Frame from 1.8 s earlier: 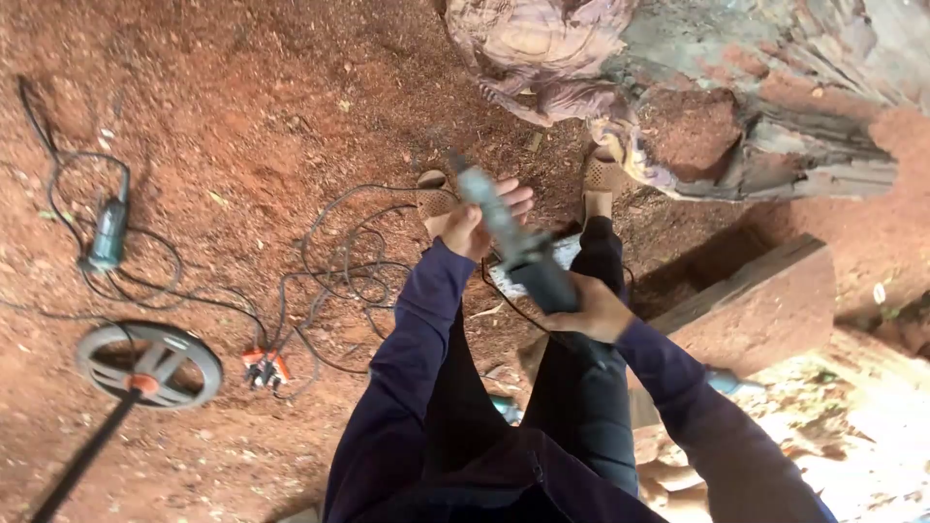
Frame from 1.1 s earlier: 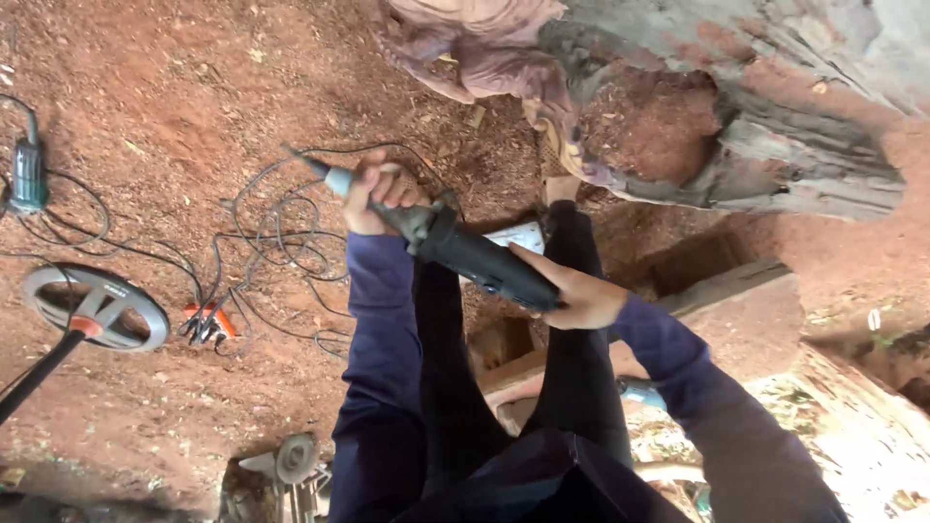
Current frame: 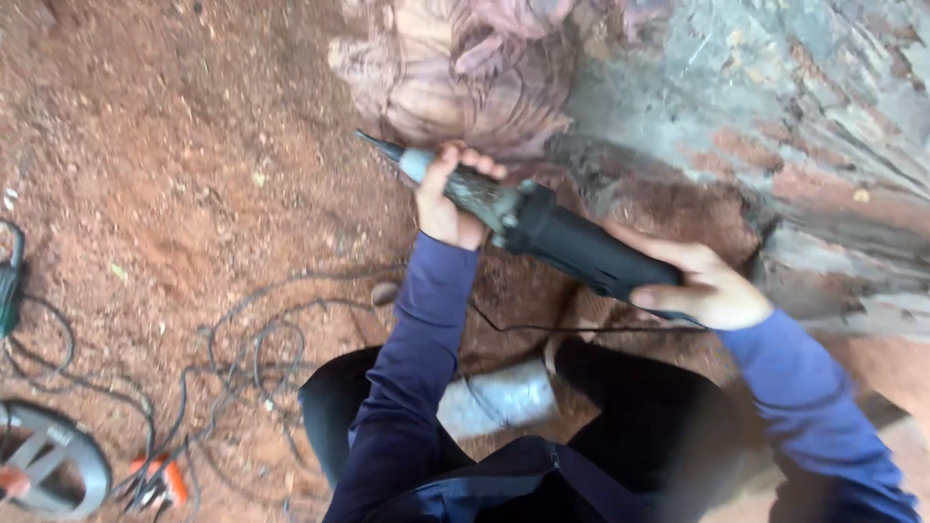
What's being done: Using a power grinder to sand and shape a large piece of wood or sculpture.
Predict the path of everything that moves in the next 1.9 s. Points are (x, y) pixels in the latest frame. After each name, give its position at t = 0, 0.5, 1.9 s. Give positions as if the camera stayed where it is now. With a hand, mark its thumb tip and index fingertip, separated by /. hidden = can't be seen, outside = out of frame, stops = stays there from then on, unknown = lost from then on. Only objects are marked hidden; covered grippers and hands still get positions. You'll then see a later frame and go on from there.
black and gray corded die grinder: (539, 227) (648, 229) (625, 216)
left hand: (454, 151)/(460, 145) (595, 128)/(599, 109) (603, 112)/(598, 87)
right hand: (637, 302)/(613, 232) (711, 319)/(712, 246) (652, 306)/(676, 249)

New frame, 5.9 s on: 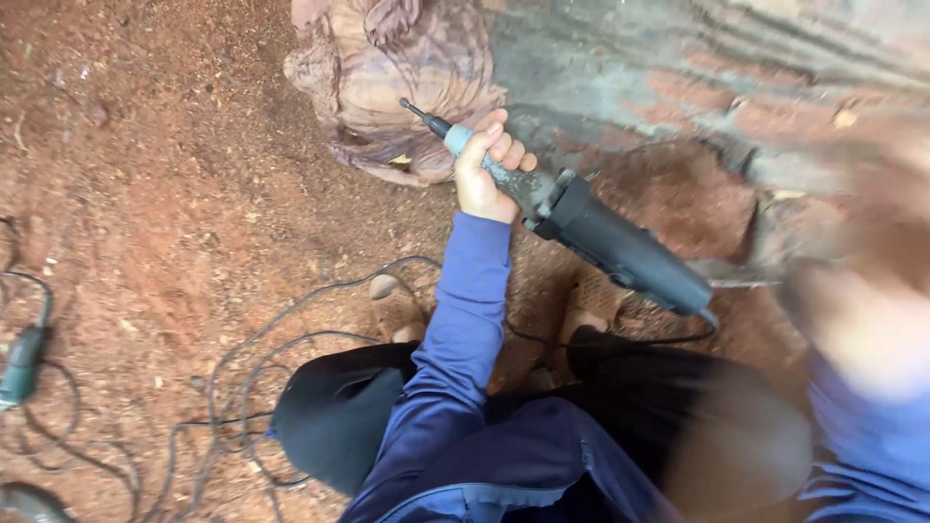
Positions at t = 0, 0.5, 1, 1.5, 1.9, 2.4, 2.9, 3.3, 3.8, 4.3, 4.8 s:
black and gray corded die grinder: (574, 215) (570, 190) (561, 131) (559, 119) (559, 129) (558, 116) (558, 118) (559, 113) (553, 103) (558, 106) (572, 104)
left hand: (498, 127)/(502, 113) (520, 62)/(518, 78) (503, 32)/(521, 17) (502, 26)/(513, 16) (503, 34)/(519, 15) (504, 23)/(505, 26) (502, 26)/(497, 35) (508, 22)/(504, 30) (506, 18)/(525, 5) (510, 6)/(515, 16) (508, 25)/(507, 32)

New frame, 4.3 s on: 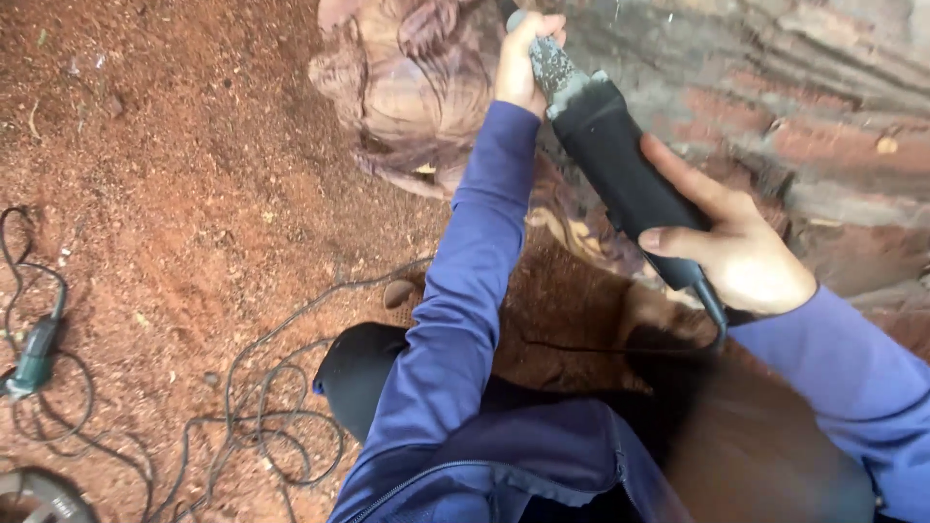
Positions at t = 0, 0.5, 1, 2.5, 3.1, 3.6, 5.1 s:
black and gray corded die grinder: (599, 134) (613, 130) (615, 133) (604, 131) (605, 127) (603, 123) (613, 117)
left hand: (552, 22)/(555, 32) (546, 40)/(544, 46) (549, 38)/(561, 27) (546, 28)/(536, 40) (543, 25)/(538, 38) (540, 15)/(545, 21) (547, 15)/(534, 35)
right hand: (649, 237)/(649, 139) (685, 229)/(665, 131) (689, 229)/(670, 135) (667, 223)/(657, 130) (672, 215)/(661, 120) (671, 211)/(656, 116) (695, 225)/(667, 127)

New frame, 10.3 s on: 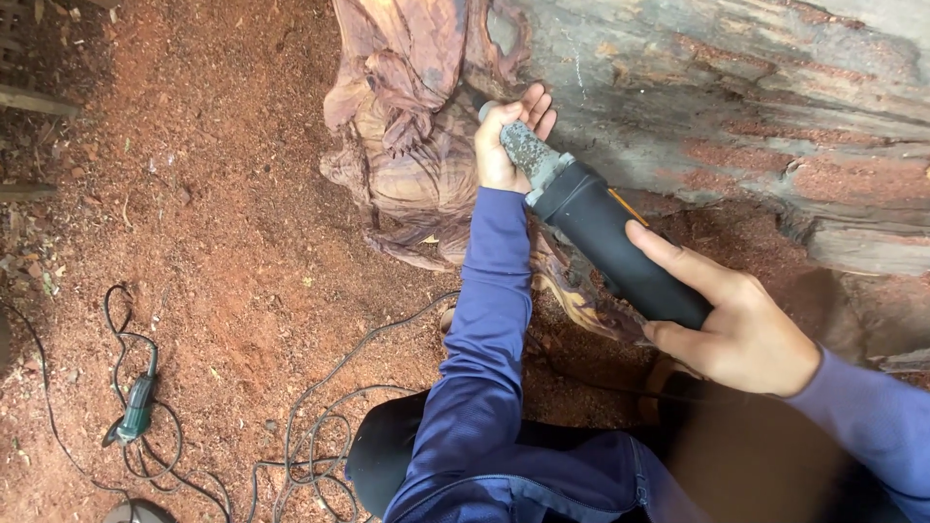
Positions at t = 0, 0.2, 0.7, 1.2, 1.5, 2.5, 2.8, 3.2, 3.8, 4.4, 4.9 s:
black and gray corded die grinder: (584, 209) (582, 209) (584, 200) (577, 205) (573, 202) (574, 199) (580, 197) (584, 194) (586, 196) (581, 189) (586, 182)
left hand: (517, 107)/(518, 109) (517, 106)/(520, 109) (522, 95)/(523, 99) (508, 113)/(511, 120) (504, 114)/(508, 121) (504, 113)/(507, 123) (506, 117)/(509, 128) (505, 119)/(508, 126) (508, 116)/(509, 121) (508, 113)/(511, 117) (509, 108)/(511, 114)
right hand: (652, 329)/(632, 230) (655, 333)/(630, 232) (651, 328)/(635, 224) (652, 321)/(616, 223) (651, 313)/(608, 219) (655, 303)/(616, 215) (668, 302)/(623, 216) (675, 287)/(626, 208) (666, 286)/(630, 208) (661, 281)/(630, 202) (670, 274)/(641, 189)

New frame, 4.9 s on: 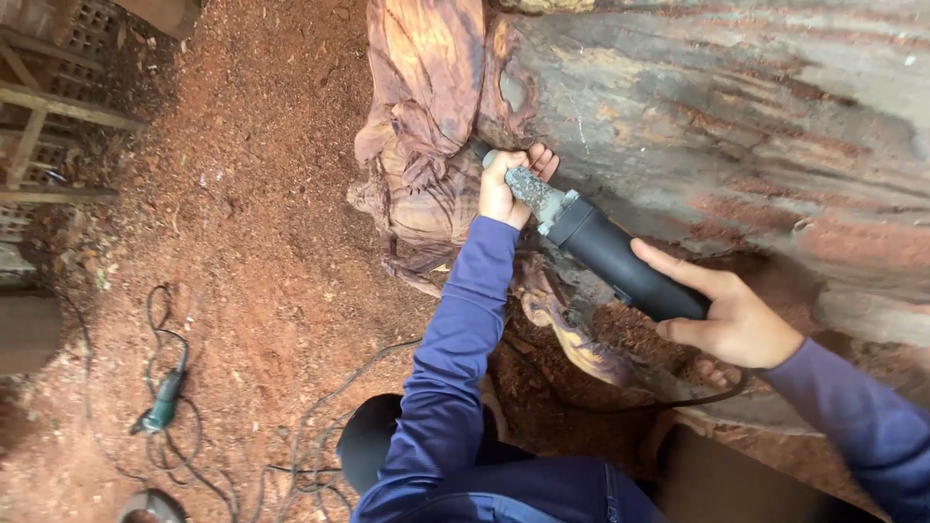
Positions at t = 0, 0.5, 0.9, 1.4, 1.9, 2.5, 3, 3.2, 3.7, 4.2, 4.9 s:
left hand: (521, 159)/(522, 164) (529, 150)/(529, 157) (524, 135)/(530, 154) (526, 148)/(529, 155) (525, 148)/(527, 156) (527, 148)/(534, 150) (531, 147)/(536, 149) (531, 148)/(536, 148) (535, 147)/(539, 146) (539, 142)/(542, 144) (540, 138)/(539, 141)
right hand: (658, 331)/(633, 248) (672, 332)/(644, 244) (676, 342)/(644, 244) (666, 329)/(644, 243) (659, 334)/(643, 247) (651, 340)/(640, 256) (644, 340)/(630, 260) (643, 343)/(630, 261) (637, 349)/(628, 266) (625, 361)/(623, 276) (602, 365)/(601, 276)

